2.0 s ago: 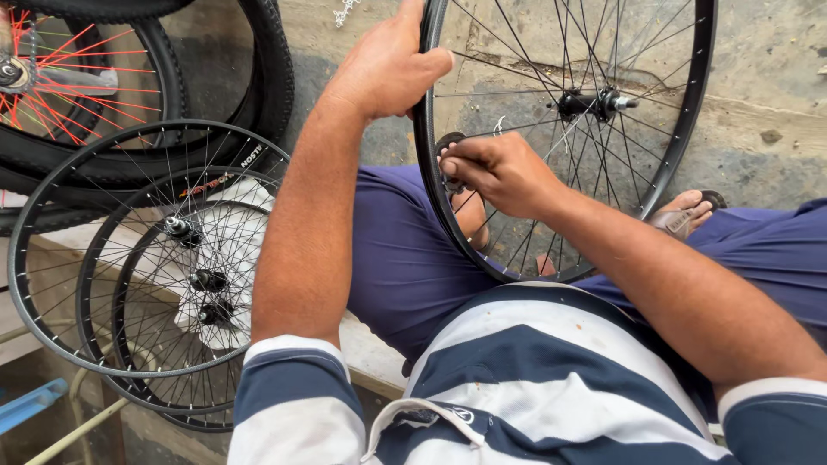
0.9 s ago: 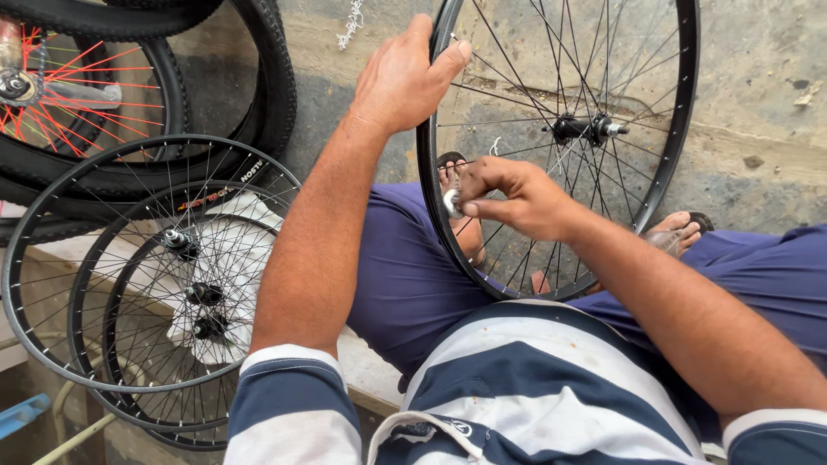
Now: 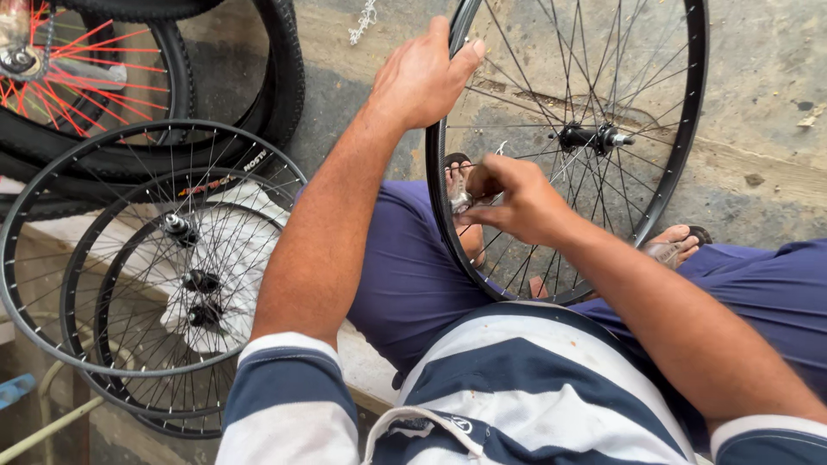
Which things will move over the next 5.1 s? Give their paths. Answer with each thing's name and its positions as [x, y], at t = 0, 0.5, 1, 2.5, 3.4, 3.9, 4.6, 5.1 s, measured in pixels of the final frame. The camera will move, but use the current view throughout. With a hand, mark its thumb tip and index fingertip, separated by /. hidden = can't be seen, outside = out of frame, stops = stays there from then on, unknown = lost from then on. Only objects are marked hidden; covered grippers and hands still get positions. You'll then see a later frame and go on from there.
left hand: [479, 45]/[442, 44] [480, 42]/[445, 36] [482, 42]/[449, 32] [483, 29]/[446, 46] [482, 31]/[449, 44] stops
right hand: [463, 220]/[465, 200] [461, 206]/[469, 187] [459, 214]/[444, 187] [460, 204]/[461, 170] [461, 207]/[458, 174] [454, 216]/[459, 195] [457, 214]/[449, 188] [458, 209]/[464, 185]

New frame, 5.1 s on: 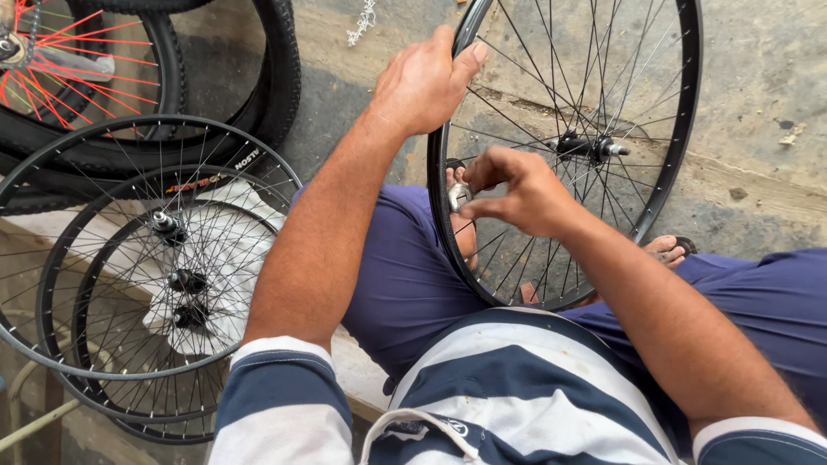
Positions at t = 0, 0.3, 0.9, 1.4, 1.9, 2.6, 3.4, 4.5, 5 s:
small round metal spoke wrench: [459, 196] [459, 193] [460, 202] [457, 207] [457, 199] [455, 206] [459, 199] [465, 206] [463, 219]
left hand: [482, 49]/[447, 54] [479, 49]/[447, 54] [477, 60]/[444, 65] [486, 56]/[454, 58] [484, 48]/[455, 55] [480, 48]/[456, 29] [474, 2]/[465, 21] [479, 21]/[466, 33] [479, 27]/[460, 46]
right hand: [458, 212]/[464, 189] [460, 223]/[447, 182] [475, 216]/[466, 184] [458, 218]/[445, 187] [463, 220]/[464, 203] [457, 214]/[456, 197] [459, 217]/[456, 192] [460, 230]/[459, 200] [460, 225]/[460, 201]

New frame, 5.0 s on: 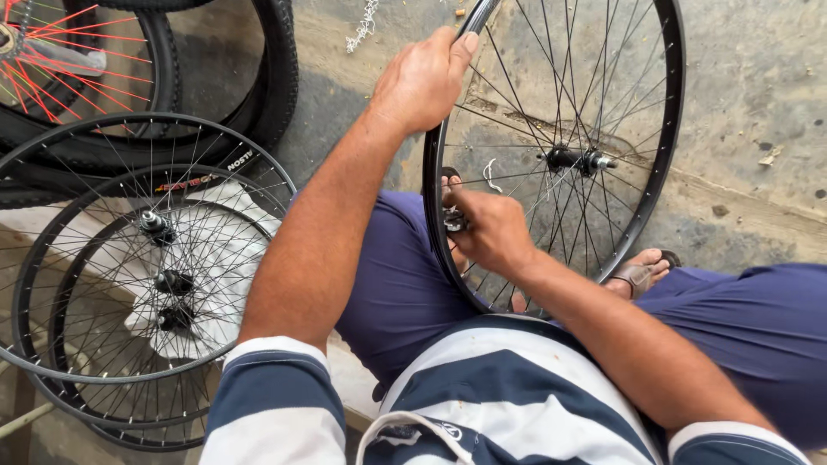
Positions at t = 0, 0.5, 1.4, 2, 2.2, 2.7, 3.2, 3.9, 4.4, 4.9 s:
small round metal spoke wrench: [454, 220] [451, 220] [453, 217] [470, 213] [447, 203] [451, 208] [451, 214] [451, 209] [452, 207] [455, 213]
left hand: [472, 36]/[453, 53] [469, 40]/[447, 63] [464, 41]/[444, 61] [457, 67]/[443, 44] [471, 62]/[446, 61] [474, 50]/[444, 71] [474, 50]/[443, 75] [475, 52]/[444, 71] [478, 49]/[450, 60] [479, 50]/[448, 67]
right hand: [451, 226]/[452, 202] [451, 229]/[454, 210] [450, 237]/[446, 206] [482, 228]/[478, 208] [455, 220]/[452, 202] [457, 220]/[454, 187] [444, 228]/[441, 204] [446, 224]/[443, 198] [449, 227]/[453, 200] [460, 225]/[456, 189]

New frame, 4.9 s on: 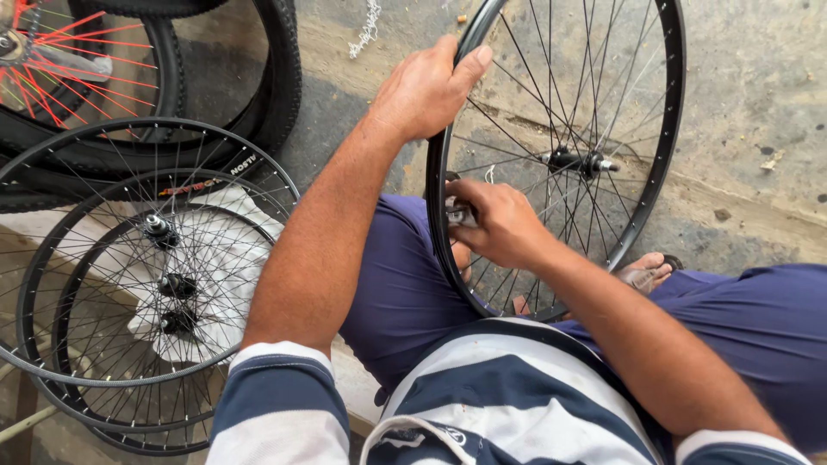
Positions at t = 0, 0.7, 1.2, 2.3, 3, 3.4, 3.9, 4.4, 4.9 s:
small round metal spoke wrench: [459, 216] [457, 213] [451, 209] [452, 209] [446, 218] [468, 194] [455, 202] [462, 202] [465, 208]
left hand: [485, 52]/[454, 69] [484, 50]/[455, 64] [477, 52]/[448, 66] [481, 52]/[451, 64] [481, 35]/[457, 21] [471, 75]/[442, 77] [477, 52]/[447, 79] [487, 56]/[458, 80] [490, 59]/[461, 77]
right hand: [463, 227]/[460, 191] [460, 224]/[460, 188] [449, 224]/[436, 197] [451, 224]/[442, 192] [449, 240]/[454, 226] [471, 213]/[474, 199] [469, 202]/[460, 193] [451, 218]/[444, 189] [449, 205]/[467, 188]

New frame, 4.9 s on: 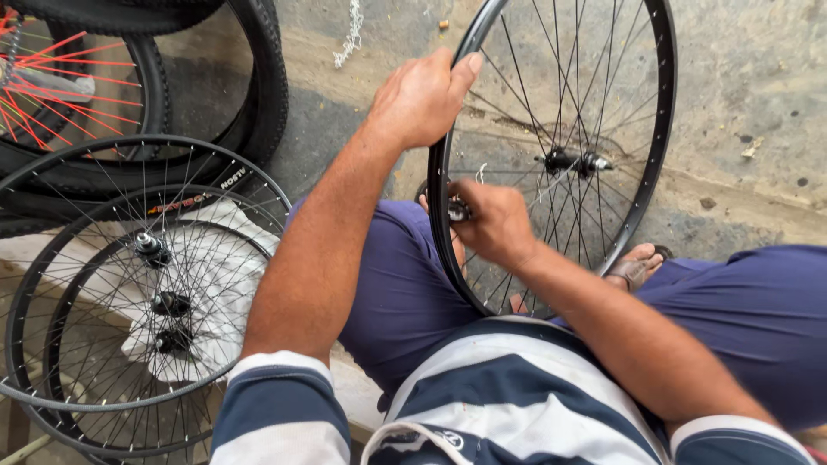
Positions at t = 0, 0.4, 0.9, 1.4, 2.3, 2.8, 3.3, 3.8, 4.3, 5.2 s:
small round metal spoke wrench: [457, 209] [458, 212] [454, 211] [451, 207] [445, 187] [447, 194] [453, 201] [452, 197] stops
left hand: [475, 60]/[447, 79] [473, 64]/[443, 88] [472, 62]/[443, 77] [480, 30]/[463, 22] [465, 59]/[434, 95] [464, 65]/[434, 99] [467, 65]/[437, 94] [468, 68]/[439, 95] [473, 65]/[442, 90] [472, 66]/[442, 89]
right hand: [441, 207]/[458, 189] [446, 214]/[453, 197] [451, 224]/[454, 198] [447, 226]/[442, 195] [454, 191]/[447, 180] [447, 216]/[443, 195] [448, 212]/[455, 188] [452, 214]/[452, 178] [446, 215]/[451, 198] [448, 208]/[449, 179]

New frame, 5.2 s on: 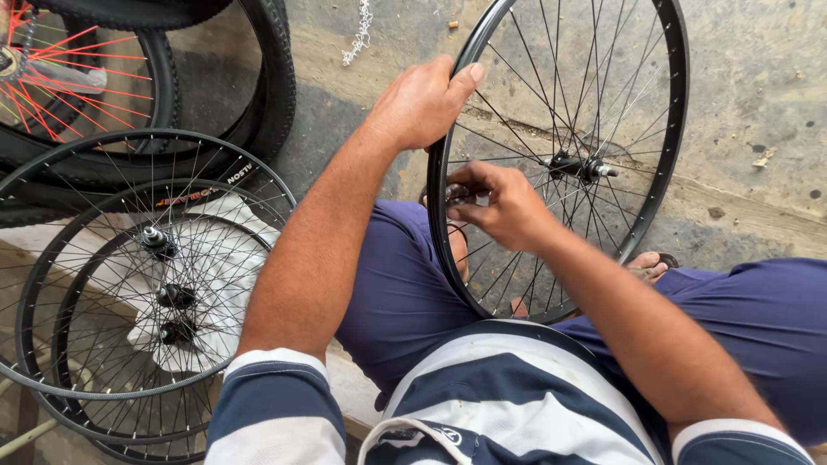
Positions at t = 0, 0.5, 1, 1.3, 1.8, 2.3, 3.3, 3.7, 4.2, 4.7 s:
small round metal spoke wrench: [459, 195] [456, 197] [455, 199] [454, 198] [460, 244] [453, 194] [459, 207] stops
left hand: [479, 68]/[449, 91] [481, 68]/[450, 94] [481, 69]/[448, 91] [480, 57]/[451, 79] [465, 90]/[440, 101] [479, 63]/[451, 107] [481, 64]/[451, 108] [479, 65]/[447, 108] [485, 65]/[453, 106] [486, 63]/[455, 98]
right hand: [451, 211]/[453, 182] [460, 208]/[469, 190] [458, 207]/[445, 176] [452, 215]/[447, 181] [468, 249]/[462, 237] [461, 193]/[453, 183] [457, 219]/[462, 199] [457, 217]/[460, 195] [452, 221]/[449, 191] [455, 215]/[443, 194]

